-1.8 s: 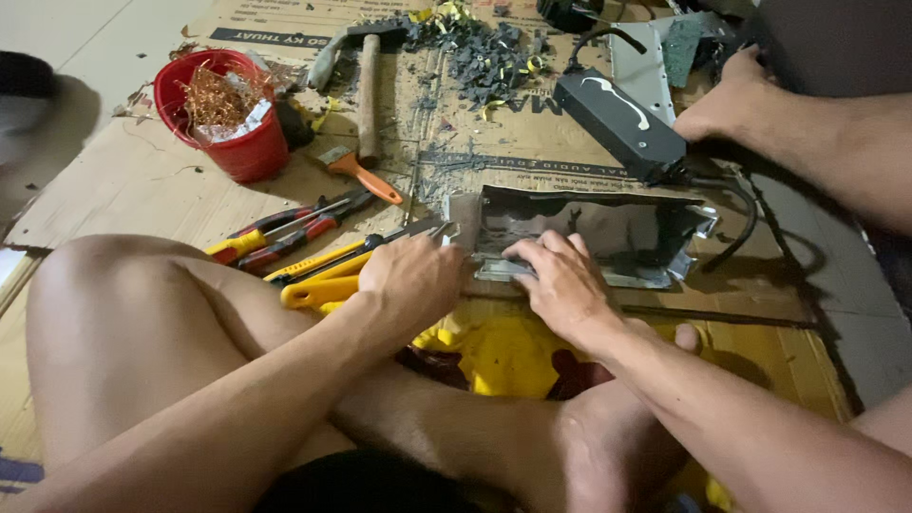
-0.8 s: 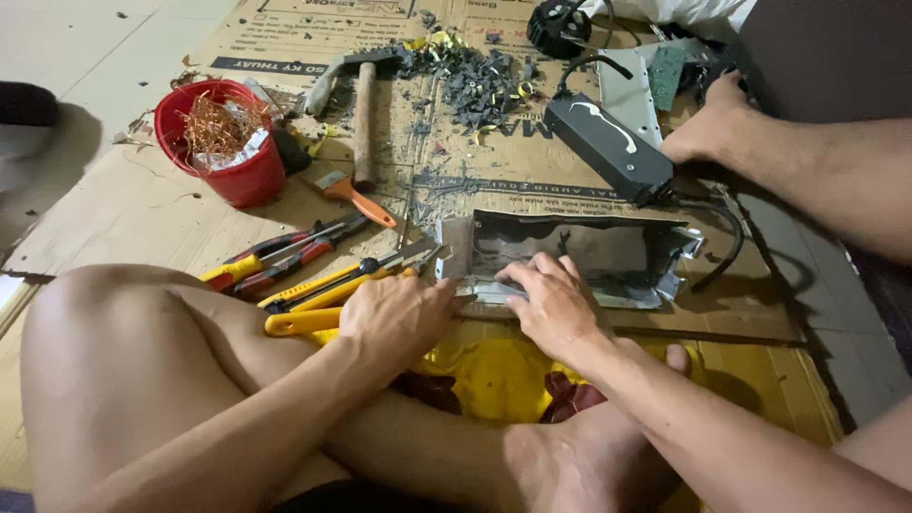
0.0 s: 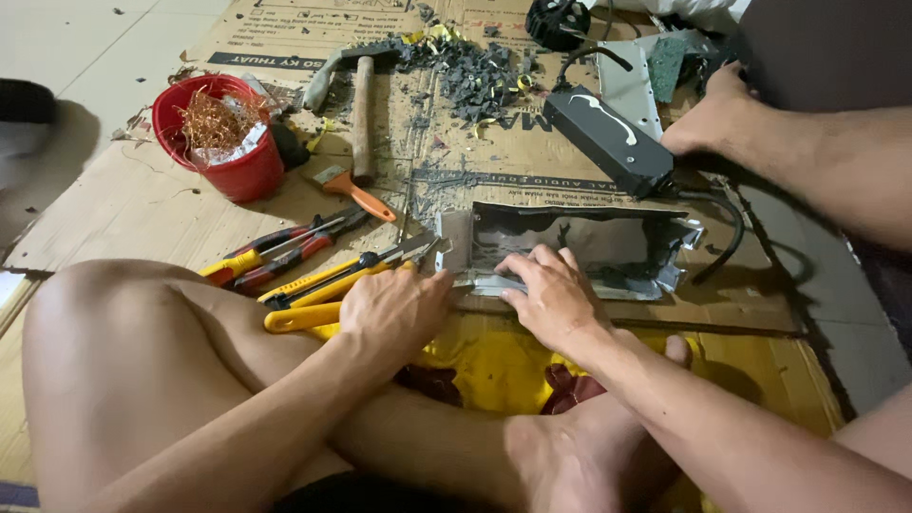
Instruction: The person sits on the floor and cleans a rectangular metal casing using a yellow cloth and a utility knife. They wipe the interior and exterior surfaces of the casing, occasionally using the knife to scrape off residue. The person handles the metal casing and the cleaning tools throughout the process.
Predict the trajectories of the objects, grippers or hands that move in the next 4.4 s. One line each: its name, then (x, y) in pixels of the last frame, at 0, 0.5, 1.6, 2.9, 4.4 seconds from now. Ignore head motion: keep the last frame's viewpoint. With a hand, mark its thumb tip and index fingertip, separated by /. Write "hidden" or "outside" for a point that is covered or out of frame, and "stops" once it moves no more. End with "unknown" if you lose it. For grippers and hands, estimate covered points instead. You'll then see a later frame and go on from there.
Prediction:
yellow-handled scraper knife: (333, 313) (333, 312) (342, 327) (347, 307) (369, 293)

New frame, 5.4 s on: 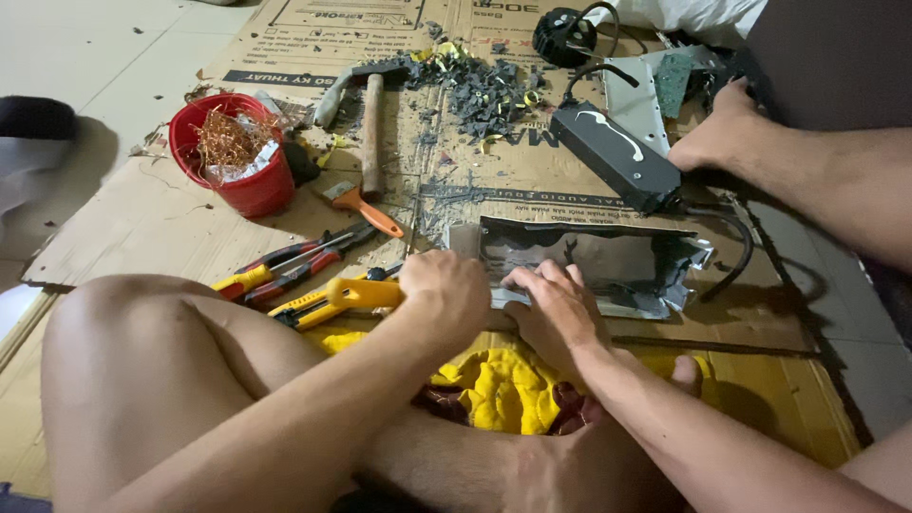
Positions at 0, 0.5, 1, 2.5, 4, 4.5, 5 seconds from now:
yellow-handled scraper knife: (392, 294) (375, 293) (382, 302) (354, 317) (393, 273) (373, 270) (371, 293)
left hand: (470, 307)/(448, 304) (462, 277)/(453, 297) (469, 291)/(462, 300) (460, 294)/(443, 307) (468, 280)/(462, 294) (444, 277)/(442, 295) (443, 298)/(441, 308)
right hand: (509, 306)/(511, 289) (507, 309)/(505, 289) (506, 312)/(506, 291) (516, 307)/(508, 287) (534, 273)/(523, 271) (520, 303)/(528, 280) (524, 306)/(528, 279)

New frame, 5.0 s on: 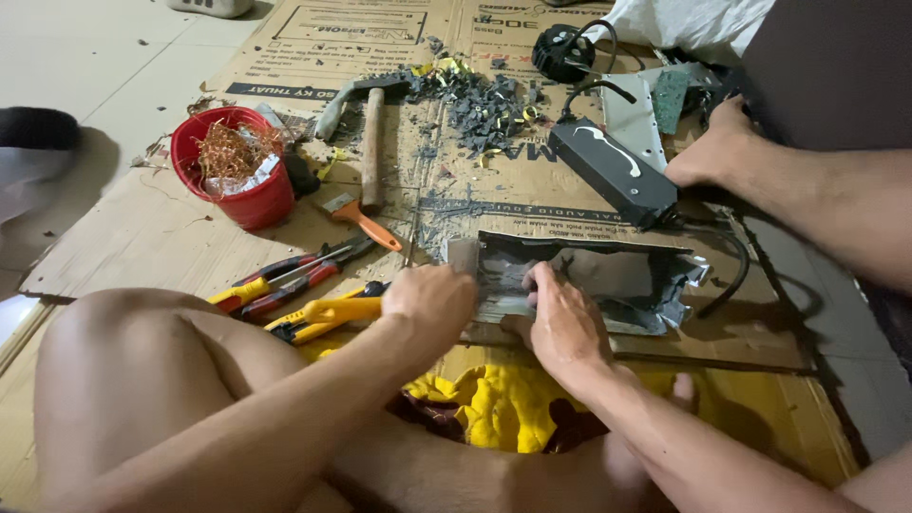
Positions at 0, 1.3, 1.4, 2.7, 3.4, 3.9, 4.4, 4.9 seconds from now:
rectangular metal casing: (577, 281) (580, 282) (581, 284) (554, 248) (514, 286) (507, 286) stops
yellow-handled scraper knife: (372, 308) (381, 328) (386, 328) (355, 324) (358, 307) (369, 307) (393, 327) (396, 318)
left hand: (444, 314)/(442, 324) (460, 310)/(458, 321) (467, 311)/(465, 322) (450, 313)/(438, 316) (441, 296)/(434, 303) (442, 293)/(439, 301) (469, 327)/(462, 337) (466, 315)/(461, 331)
right hand: (524, 323)/(529, 295) (526, 315)/(528, 293) (530, 303)/(525, 288) (605, 257)/(623, 257) (588, 334)/(570, 281) (558, 324)/(559, 298) stops

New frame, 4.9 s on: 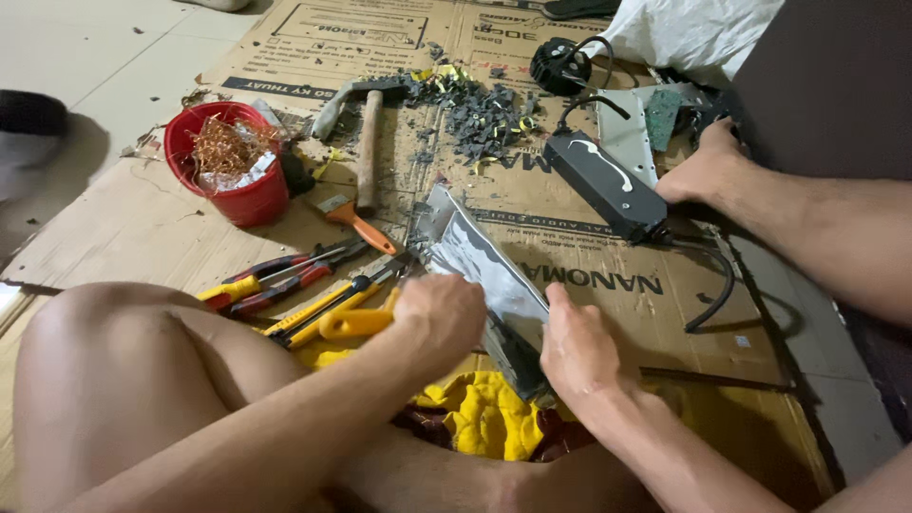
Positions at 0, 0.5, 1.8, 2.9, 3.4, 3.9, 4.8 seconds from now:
yellow-handled scraper knife: (385, 321) (390, 307) (391, 321) (409, 285) (409, 293) (376, 314) (377, 332)
left hand: (455, 320)/(450, 335) (451, 313)/(441, 319) (470, 306)/(458, 313) (477, 288)/(465, 294) (468, 302)/(460, 308) (454, 318)/(449, 323) (453, 342)/(446, 350)
right hand: (547, 332)/(547, 307) (565, 330)/(552, 303) (548, 333)/(551, 300) (544, 292)/(541, 312) (543, 309)/(540, 312) (536, 330)/(539, 299) (542, 325)/(550, 297)

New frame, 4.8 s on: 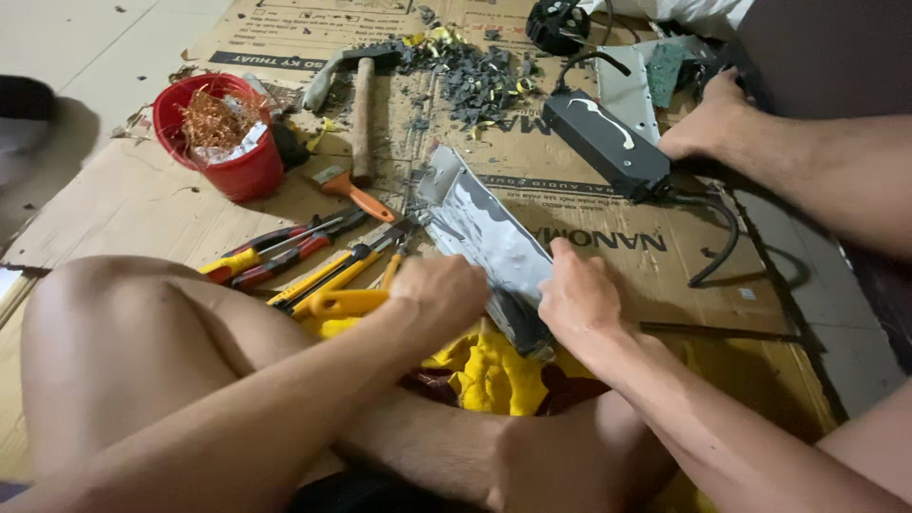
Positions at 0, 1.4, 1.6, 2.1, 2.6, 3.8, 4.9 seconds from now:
yellow-handled scraper knife: (379, 301) (345, 292) (343, 294) (361, 295) (359, 297) (354, 300) (347, 326)
left hand: (456, 307)/(449, 316) (440, 294)/(428, 297) (428, 289)/(421, 295) (450, 286)/(436, 284) (437, 288)/(437, 299) (430, 284)/(429, 302) (462, 311)/(453, 308)

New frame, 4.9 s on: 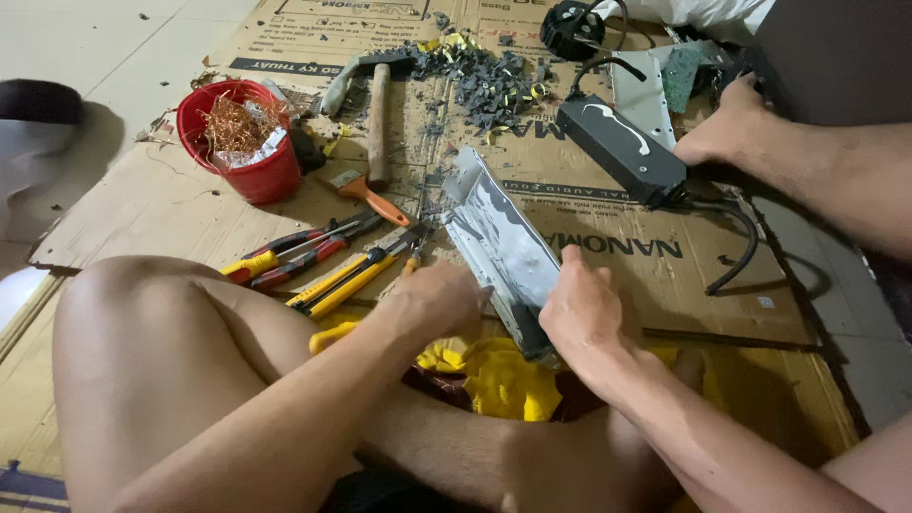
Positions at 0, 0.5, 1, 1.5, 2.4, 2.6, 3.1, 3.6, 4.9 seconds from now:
rectangular metal casing: (504, 252) (501, 249) (499, 246) (503, 249) (546, 248) (548, 255) (538, 256) (530, 255) (527, 255)
yellow-handled scraper knife: (361, 328) (367, 321) (363, 333) (367, 308) (368, 263) stops
orange-handled paintbrush: (369, 195) (369, 195) (369, 195) (369, 195) (489, 168) (537, 272) (507, 248) (481, 201) (471, 212)
left hand: (473, 314)/(464, 311) (459, 292)/(448, 300) (461, 302)/(453, 309) (464, 292)/(446, 304) (509, 170)/(492, 168) (548, 243)/(526, 237) (510, 212)/(499, 211) (482, 186)/(477, 177) (455, 185)/(458, 180)
right hand: (555, 300)/(567, 267) (556, 300)/(566, 268) (555, 297)/(562, 267) (555, 292)/(566, 260) (576, 275)/(609, 265) (583, 292)/(595, 256) (583, 301)/(595, 263) (578, 314)/(591, 293) (583, 299)/(596, 258)

